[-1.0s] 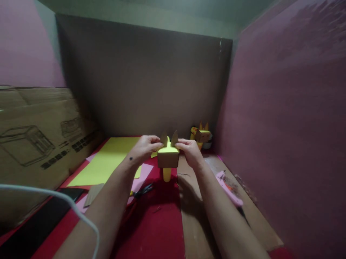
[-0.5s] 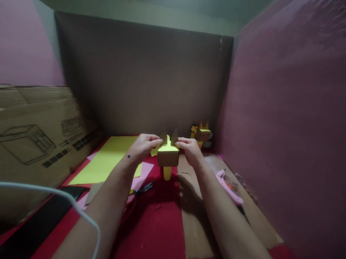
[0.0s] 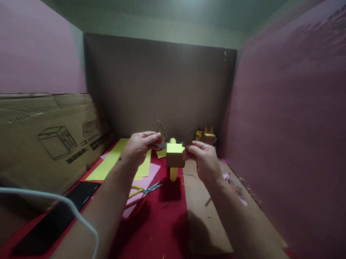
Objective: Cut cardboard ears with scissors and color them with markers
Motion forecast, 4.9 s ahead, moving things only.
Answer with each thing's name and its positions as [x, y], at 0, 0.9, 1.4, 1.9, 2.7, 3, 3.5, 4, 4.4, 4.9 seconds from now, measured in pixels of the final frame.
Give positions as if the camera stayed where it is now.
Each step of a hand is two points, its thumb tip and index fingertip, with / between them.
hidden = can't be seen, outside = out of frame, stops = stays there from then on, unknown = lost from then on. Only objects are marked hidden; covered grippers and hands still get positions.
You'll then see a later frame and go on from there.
pointed cardboard ear: [161, 129] [174, 215] stops
pointed cardboard ear: [189, 138] [177, 187] [185, 180] [190, 176] [188, 178] [188, 178] [188, 178] [188, 181] [190, 183] [189, 184]
scissors with yellow and red handles: [144, 191] [146, 191] [138, 194] [150, 193] [171, 192] [171, 192] [171, 193] [132, 188] [137, 187] [129, 192]
left hand: [163, 134]/[162, 136] [153, 193]/[150, 194] [139, 200]/[136, 196] unknown
right hand: [187, 146]/[185, 150] [177, 182]/[183, 183] [185, 187]/[187, 178] [192, 177]/[192, 173] [187, 183]/[189, 179] [187, 183]/[188, 179] [186, 182]/[188, 179] [188, 185]/[191, 180] [189, 185]/[192, 182] [186, 183]/[188, 183]

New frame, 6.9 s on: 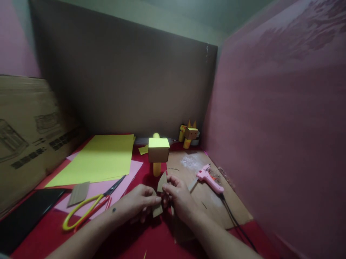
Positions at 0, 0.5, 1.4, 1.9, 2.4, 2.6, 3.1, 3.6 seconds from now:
pointed cardboard ear: [157, 209] [156, 217] stops
left hand: [162, 198]/[153, 207] [161, 207]/[154, 210] [158, 202]/[156, 210] [162, 200]/[156, 207] [161, 202]/[158, 207] [160, 201]/[158, 207] [160, 201]/[158, 207] [143, 185]/[142, 189]
right hand: [164, 188]/[163, 183] [164, 191]/[163, 186] [162, 194]/[161, 187] stops

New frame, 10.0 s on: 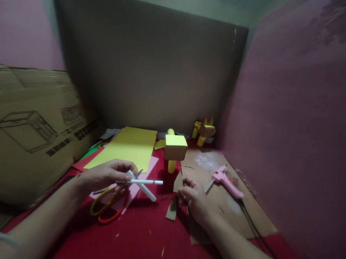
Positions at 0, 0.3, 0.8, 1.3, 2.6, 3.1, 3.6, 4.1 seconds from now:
pointed cardboard ear: [178, 183] [177, 184] [178, 184] [176, 187] [175, 188] stops
white marker with purple band: [142, 186] [148, 194] stops
white marker with pink bands: [144, 182] [147, 190] [147, 202] [146, 203] [145, 199] [145, 200] [146, 200] [142, 199]
left hand: [131, 180]/[135, 179] [137, 186]/[138, 185] [140, 191]/[142, 189] [140, 190]/[142, 188] [140, 182]/[140, 185] [141, 182]/[141, 184] [140, 184]/[140, 186] [140, 184]/[138, 187]
right hand: [179, 191]/[179, 184] [179, 191]/[179, 185] [179, 192]/[180, 186] [179, 196]/[177, 178] [177, 197]/[176, 173] [177, 198]/[174, 182] stops

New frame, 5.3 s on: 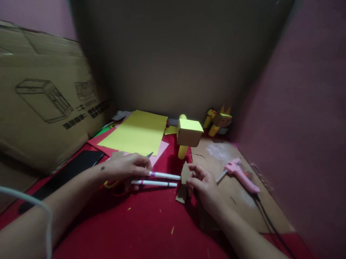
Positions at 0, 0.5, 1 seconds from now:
white marker with pink bands: [155, 183] [151, 229] [163, 249]
left hand: [152, 173]/[148, 175] [149, 166]/[143, 173] [150, 251]/[150, 247]

